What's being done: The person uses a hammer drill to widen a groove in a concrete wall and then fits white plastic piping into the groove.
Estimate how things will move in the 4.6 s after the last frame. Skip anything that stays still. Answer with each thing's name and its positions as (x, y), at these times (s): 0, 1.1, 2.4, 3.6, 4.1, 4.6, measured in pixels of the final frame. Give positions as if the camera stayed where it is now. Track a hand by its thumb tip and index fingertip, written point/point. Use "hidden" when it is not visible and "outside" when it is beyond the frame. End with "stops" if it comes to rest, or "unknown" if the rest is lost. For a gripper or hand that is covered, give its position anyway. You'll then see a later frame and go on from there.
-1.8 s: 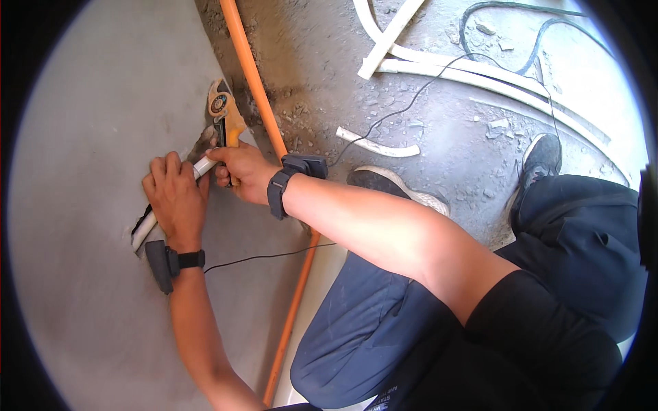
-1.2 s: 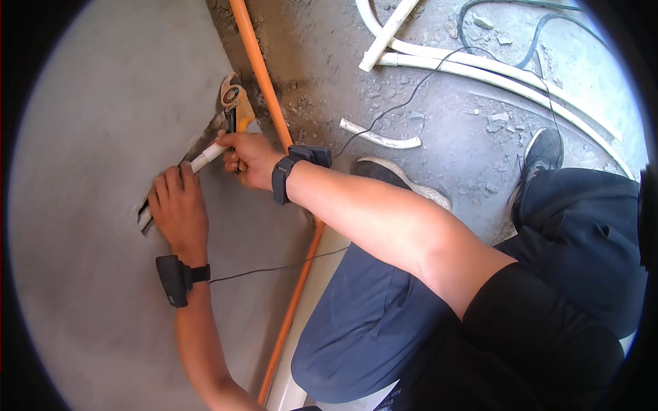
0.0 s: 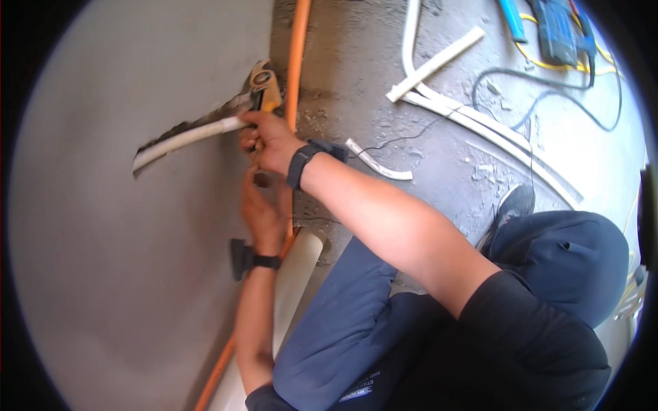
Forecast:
yellow pipe cutter: (265, 101) (271, 96) (270, 93) (268, 94) (290, 136) (277, 134)
short curved white pipe offcut: (375, 166) (289, 172) (235, 144) (220, 140) stops
white pipe with coupling end: (190, 136) (208, 121) (207, 124) (200, 134) (198, 144) (196, 146)
left hand: (285, 180)/(264, 165) (291, 163)/(291, 160) (232, 148)/(242, 140) (220, 159)/(234, 144) (219, 161)/(233, 148) (218, 164)/(231, 150)
right hand: (240, 110)/(246, 110) (254, 102)/(260, 107) (254, 105)/(258, 105) (251, 110)/(255, 111) (283, 152)/(289, 164) (261, 155)/(269, 172)

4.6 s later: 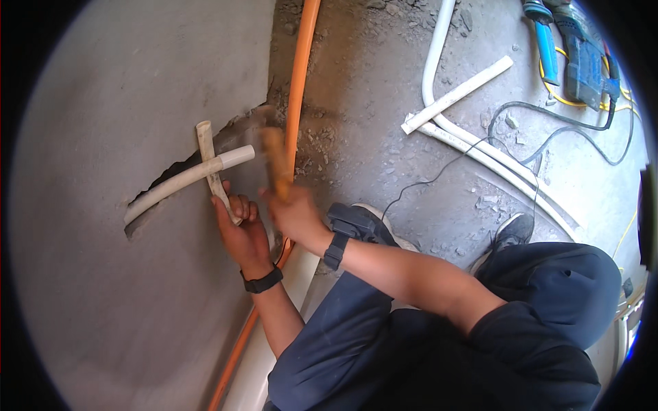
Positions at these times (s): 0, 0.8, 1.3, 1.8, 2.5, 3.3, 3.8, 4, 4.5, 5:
yellow pipe cutter: (277, 162) (293, 159) (280, 168) (280, 111) (268, 82) (243, 67) (299, 160) (290, 164) (280, 167) (345, 151)
left hand: (213, 198)/(226, 180) (212, 198)/(225, 180) (211, 197)/(224, 179) (210, 194)/(228, 184) (208, 191)/(228, 183) (212, 184)/(228, 183) (209, 186)/(226, 184) (208, 188)/(225, 187) (206, 187)/(222, 188) (270, 182)/(275, 158)
right hand: (260, 187)/(269, 204) (269, 188)/(274, 207) (267, 196)/(274, 211) (260, 152)/(271, 154) (230, 125)/(249, 126) (210, 121)/(226, 121) (274, 192)/(284, 202) (272, 198)/(281, 206) (268, 209)/(274, 211) (351, 181)/(360, 179)

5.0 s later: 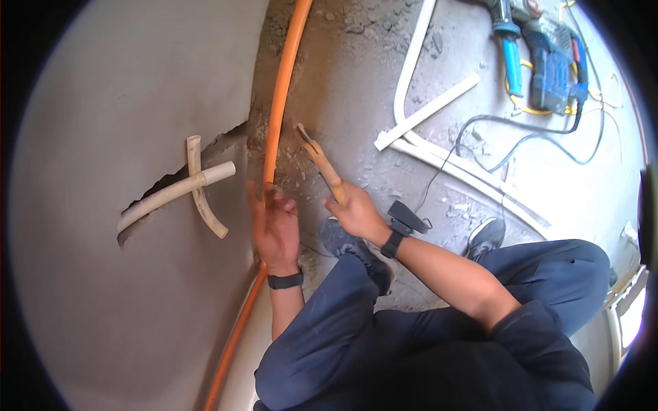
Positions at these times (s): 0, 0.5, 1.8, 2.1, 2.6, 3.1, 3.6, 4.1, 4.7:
yellow pipe cutter: (324, 166) (397, 167) (385, 171) (308, 162) (259, 171) (545, 147) (564, 188) (548, 222) (548, 222)
short straight white pipe: (428, 111) (428, 111) (428, 111) (428, 111) (428, 111) (433, 111) (396, 134) (361, 176) (361, 176)
left hand: (255, 195)/(260, 173) (238, 170)/(247, 163) (232, 173)/(235, 158) (263, 206)/(270, 199) (279, 206)/(285, 194) (392, 148)/(379, 128) (356, 172)/(348, 163) (303, 213)/(288, 204) (207, 207)/(226, 192)
right hand: (330, 195)/(338, 193) (397, 202)/(405, 201) (375, 206)/(387, 211) (290, 195)/(300, 207) (265, 207)/(276, 200) (551, 177)/(560, 159) (564, 201)/(579, 190) (422, 118)/(427, 111) (396, 120)/(402, 120)

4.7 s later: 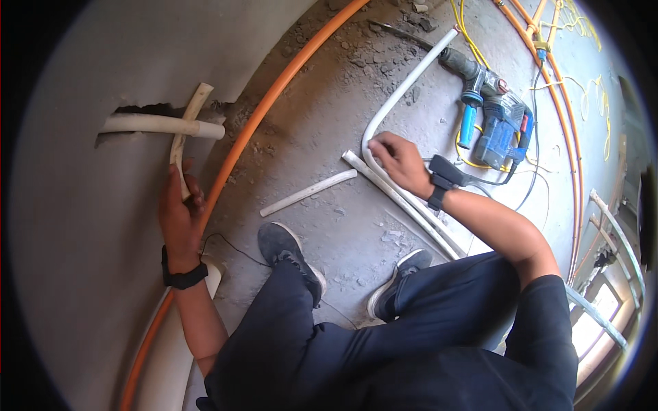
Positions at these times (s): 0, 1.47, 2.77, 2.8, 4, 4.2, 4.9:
yellow pipe cutter: (468, 257) (468, 257) (468, 257) (468, 257) (441, 270) (451, 271) (471, 206)
short curved white pipe offcut: (179, 141) (185, 173) (241, 226) stops
white pipe with coupling end: (164, 124) (157, 129) (214, 98) (214, 98) (214, 98) (214, 98) (167, 107)
left hand: (171, 166)/(191, 160) (185, 204)/(194, 195) (224, 231)/(212, 230) (224, 229)/(211, 227) (265, 173)/(257, 160) (275, 177)/(266, 162) (236, 151)/(187, 118)
right hand: (366, 142)/(368, 145) (196, 153)/(197, 133) (564, 296)/(565, 297) (565, 292)/(565, 292) (439, 273)/(449, 261) (448, 270)/(459, 261) (474, 211)/(481, 196)

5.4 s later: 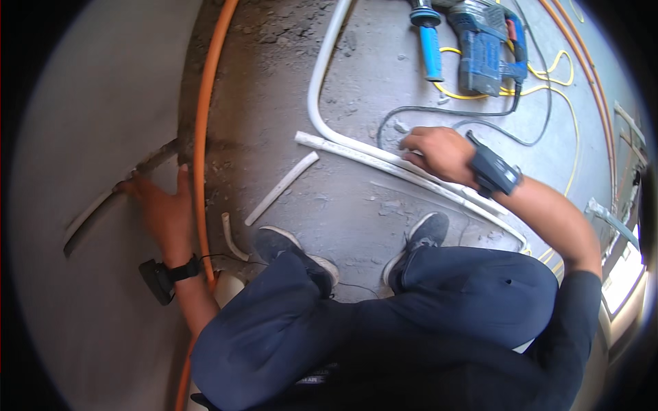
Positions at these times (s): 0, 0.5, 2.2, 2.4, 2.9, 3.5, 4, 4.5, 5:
long L-shaped white pipe: (332, 136) (340, 136) (353, 35) (370, 14) (357, 27) (312, 39) (252, 70) (232, 103) (226, 119)
long orange pipe: (200, 139) (200, 139) (207, 126) (206, 126) (206, 127) (207, 125) (208, 128) (205, 128) (198, 134)
left hand: (183, 165)/(133, 168) (189, 169)/(141, 167) (208, 188)/(196, 183) (209, 178)/(198, 178) (211, 177)/(201, 179) (212, 184)/(203, 182) (215, 188)/(207, 187) (216, 187)/(206, 185) (173, 214)/(179, 204)
right hand: (412, 152)/(409, 144) (388, 156)/(385, 143) (386, 73)/(385, 59) (418, 57)/(419, 42) (402, 74)/(405, 60) (355, 70)/(355, 55) (286, 82)/(283, 70) (262, 109)/(253, 95) (262, 122)/(246, 108)

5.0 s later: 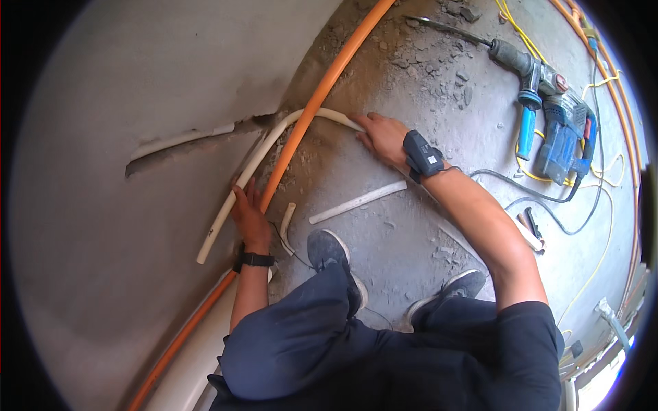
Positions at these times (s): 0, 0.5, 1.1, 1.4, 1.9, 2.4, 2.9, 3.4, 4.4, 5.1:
short straight white pipe: (358, 201) (358, 201) (358, 201) (344, 205) (337, 204) stops
long L-shaped white pipe: (329, 114) (325, 119) (327, 128) (322, 137) (322, 140) (321, 138) (312, 138) stops
long orange pipe: (307, 115) (307, 115) (307, 115) (307, 115) (307, 115) (307, 115) (304, 123) (294, 125) stops
left hand: (240, 182)/(245, 174) (223, 174)/(223, 167) (213, 160)/(211, 161) (209, 156)/(208, 160) (180, 168)/(178, 171) (180, 155)/(168, 152) (289, 162)/(281, 154) (284, 156)/(276, 150) (281, 158)/(268, 154) (284, 157)/(272, 154)
right hand: (366, 132)/(354, 112) (398, 142)/(383, 125) (380, 152)/(371, 136) (370, 168)/(363, 153) (366, 175)/(363, 159) (352, 167)/(351, 158) (357, 166)/(355, 159) (374, 174)/(375, 169) (377, 174)/(375, 175) (379, 173)/(378, 174)

